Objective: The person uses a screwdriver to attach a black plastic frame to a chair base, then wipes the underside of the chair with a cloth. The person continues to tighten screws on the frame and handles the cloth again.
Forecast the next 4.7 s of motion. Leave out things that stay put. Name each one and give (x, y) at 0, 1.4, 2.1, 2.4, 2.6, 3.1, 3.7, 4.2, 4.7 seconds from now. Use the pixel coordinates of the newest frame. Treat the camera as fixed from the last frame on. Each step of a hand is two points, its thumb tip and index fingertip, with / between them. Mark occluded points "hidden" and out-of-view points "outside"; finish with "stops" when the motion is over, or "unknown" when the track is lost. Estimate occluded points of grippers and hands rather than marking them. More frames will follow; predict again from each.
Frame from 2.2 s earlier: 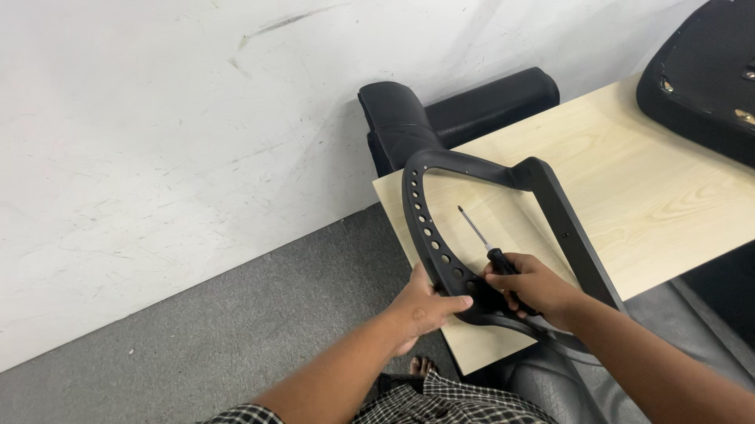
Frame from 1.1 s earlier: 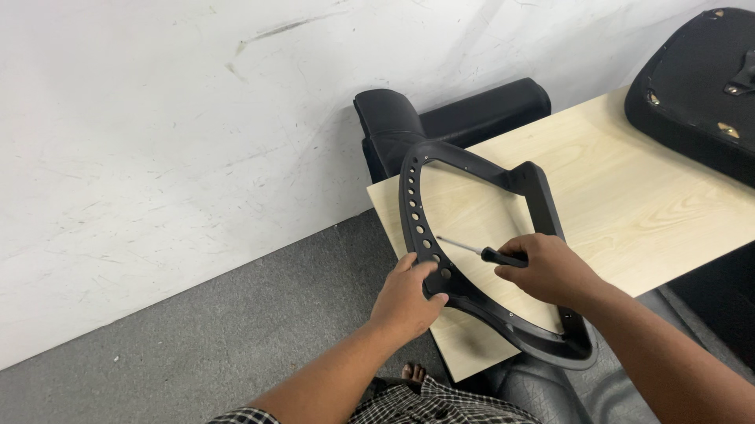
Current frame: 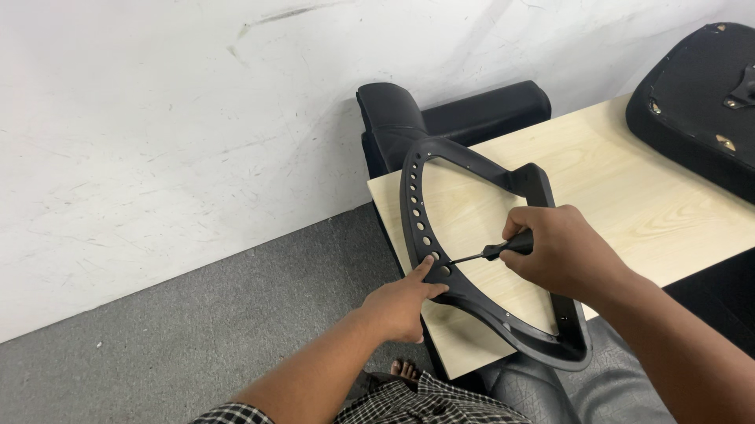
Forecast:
black-handled screwdriver: (492, 252) (469, 238) (471, 228) (467, 232) (468, 234) (472, 227) (470, 226) (469, 232) (475, 240)
left hand: (408, 342)/(444, 289) (427, 348)/(439, 285) (428, 356)/(437, 285) (426, 360)/(437, 283) stops
right hand: (500, 256)/(513, 245) (467, 213)/(497, 225) (474, 212)/(469, 208) (470, 211)/(482, 216) (471, 222)/(464, 219) (488, 217)/(470, 210) (480, 221)/(472, 215) (476, 225)/(466, 216) (501, 238)/(486, 239)

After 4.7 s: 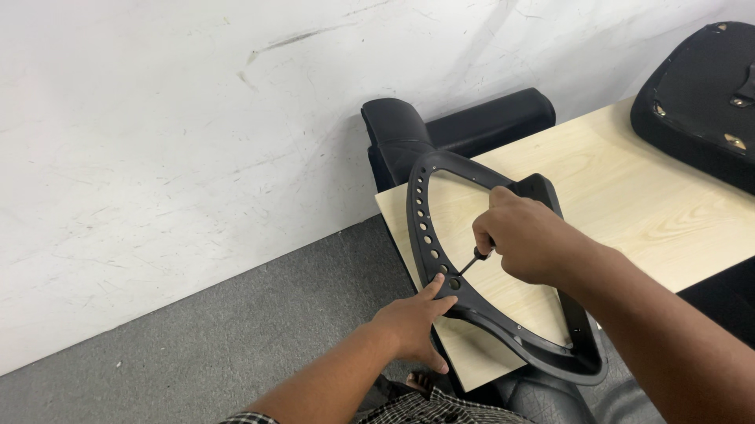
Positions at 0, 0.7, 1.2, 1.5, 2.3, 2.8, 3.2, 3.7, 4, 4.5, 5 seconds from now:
black-handled screwdriver: (480, 252) (483, 248) (491, 250) (493, 251) (498, 265) (497, 264) (495, 261) (496, 257) (500, 256) (489, 258) (476, 245)
left hand: (439, 380)/(450, 297) (437, 387)/(447, 295) (437, 374)/(449, 299) (433, 390)/(446, 291) (452, 371)/(446, 296) (456, 344)/(441, 290) (447, 338)/(435, 288) (470, 358)/(447, 298) (439, 293)/(438, 257) (453, 300)/(424, 236) (456, 296)/(422, 237)
right hand: (506, 249)/(491, 251) (480, 226)/(505, 230) (498, 221)/(517, 231) (498, 237)/(509, 232) (499, 233)/(527, 253) (501, 236)/(521, 243) (508, 255)/(509, 245) (518, 254)/(510, 257) (514, 248)/(512, 246) (499, 235)/(504, 236) (482, 230)/(491, 212)

